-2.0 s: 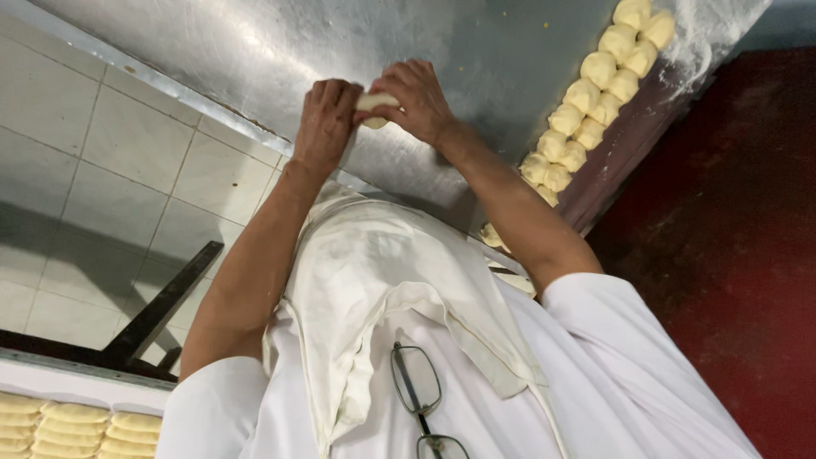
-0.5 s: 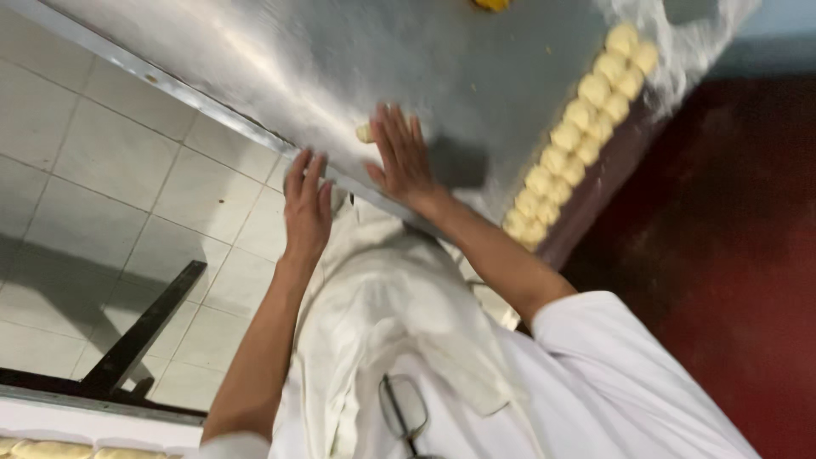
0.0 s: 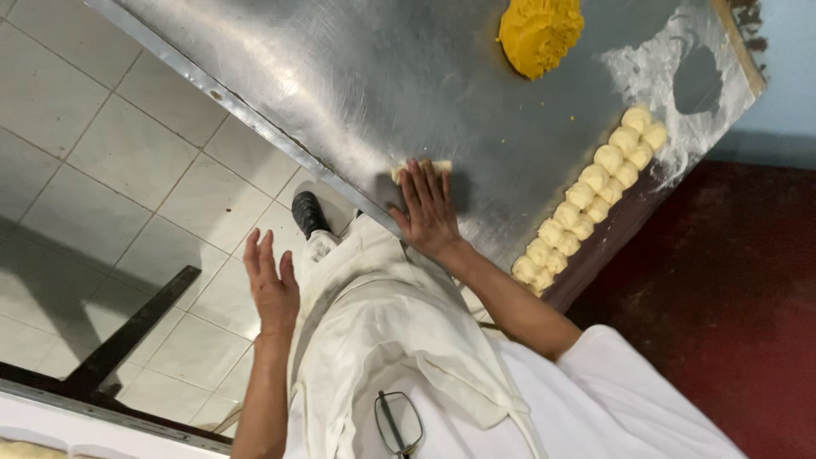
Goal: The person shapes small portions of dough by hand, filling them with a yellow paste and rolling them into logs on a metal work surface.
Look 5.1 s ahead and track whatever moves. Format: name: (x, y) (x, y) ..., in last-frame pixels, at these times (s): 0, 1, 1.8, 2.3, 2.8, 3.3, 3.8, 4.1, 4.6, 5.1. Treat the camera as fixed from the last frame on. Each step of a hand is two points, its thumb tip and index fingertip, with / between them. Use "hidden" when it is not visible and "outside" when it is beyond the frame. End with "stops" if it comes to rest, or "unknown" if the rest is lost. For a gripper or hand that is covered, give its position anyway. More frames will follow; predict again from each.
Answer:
pale filled dough log: (422, 171) (296, 107) hidden hidden hidden hidden hidden hidden hidden hidden
pale dough portion: hidden hidden (470, 282) (455, 269) (387, 273) (413, 158) (420, 157) (415, 158) (399, 144) (393, 127)
left hand: (286, 252)/(270, 230) (238, 102)/(270, 101) outside (271, 78)/(278, 85) (310, 146)/(317, 144) (197, 171)/(204, 164) (190, 237)/(195, 231) (220, 196)/(219, 187) (383, 177)/(390, 152) (375, 188)/(386, 160)
right hand: (384, 195)/(397, 153) (251, 108)/(265, 85) (413, 259)/(430, 255) (434, 261)/(466, 265) (382, 279)/(400, 261) (414, 157)/(423, 138) (403, 115)/(437, 83) (394, 100)/(431, 63) (405, 68)/(422, 44) (387, 183)/(394, 163)

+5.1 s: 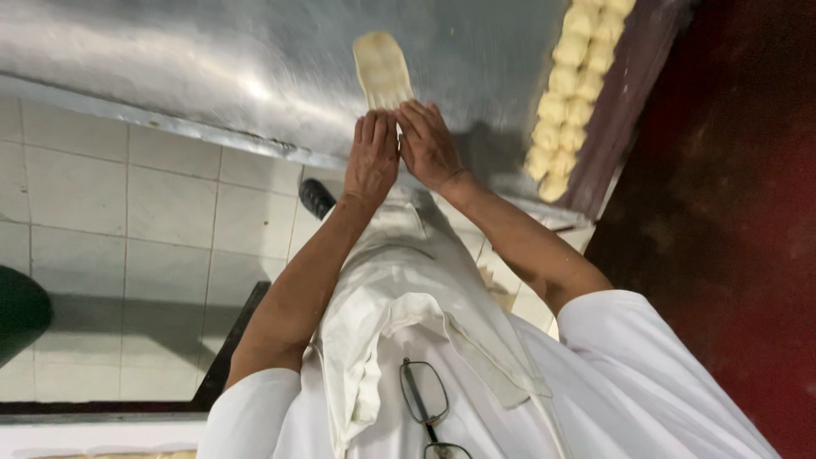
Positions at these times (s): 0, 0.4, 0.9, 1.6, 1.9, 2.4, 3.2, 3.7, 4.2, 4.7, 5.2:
pale dough portion: (384, 74) (381, 64) (387, 120) (387, 120) (387, 120) (387, 120) (375, 121) (382, 122) stops
small lump of yellow paste: hidden hidden hidden outside outside (364, 99) (357, 95) (366, 106) (359, 105) (352, 100) (357, 96)
left hand: (389, 146)/(386, 111) (397, 152)/(394, 118) (372, 191)/(370, 172) (320, 243)/(313, 235) (298, 235)/(292, 225) (318, 138)/(309, 116) (353, 114)/(337, 79) (363, 111)/(355, 89) (343, 114)/(340, 105) (347, 120)/(342, 115) (353, 111)/(341, 85)
right hand: (398, 135)/(396, 109) (405, 149)/(404, 119) outside outside outside (365, 104)/(364, 82) (378, 104)/(372, 80) (370, 111)/(366, 91) (382, 98)/(381, 85) (375, 111)/(376, 100) (372, 111)/(362, 82)

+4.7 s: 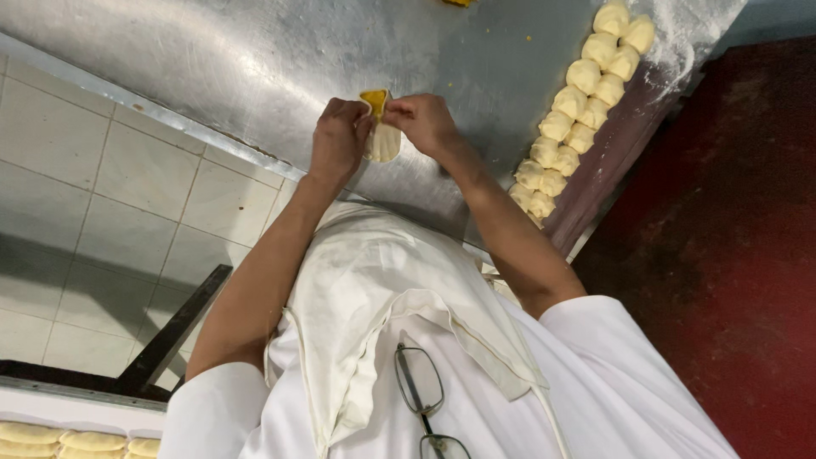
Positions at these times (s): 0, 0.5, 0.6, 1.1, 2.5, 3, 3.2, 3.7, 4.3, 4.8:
pale dough portion: (381, 130) (383, 132) (385, 133) (384, 126) (392, 131) (384, 115) (382, 130) (395, 124) (402, 48) (410, 91)
small lump of yellow paste: (374, 101) (379, 98) (385, 107) (385, 114) hidden hidden hidden hidden hidden hidden
left hand: (365, 118)/(362, 112) (372, 111)/(370, 84) (373, 120)/(372, 101) (377, 117)/(374, 92) (383, 131)/(381, 107) (381, 129)/(380, 101) (382, 137)/(380, 112) (387, 137)/(390, 113) (304, 185)/(294, 163) (331, 167)/(323, 144)
right hand: (392, 118)/(394, 107) (389, 117)/(387, 87) (388, 121)/(387, 96) (390, 116)/(390, 93) (385, 132)/(391, 109) (385, 135)/(388, 107) (389, 138)/(391, 113) (409, 135)/(409, 111) outside (377, 70)/(390, 27)

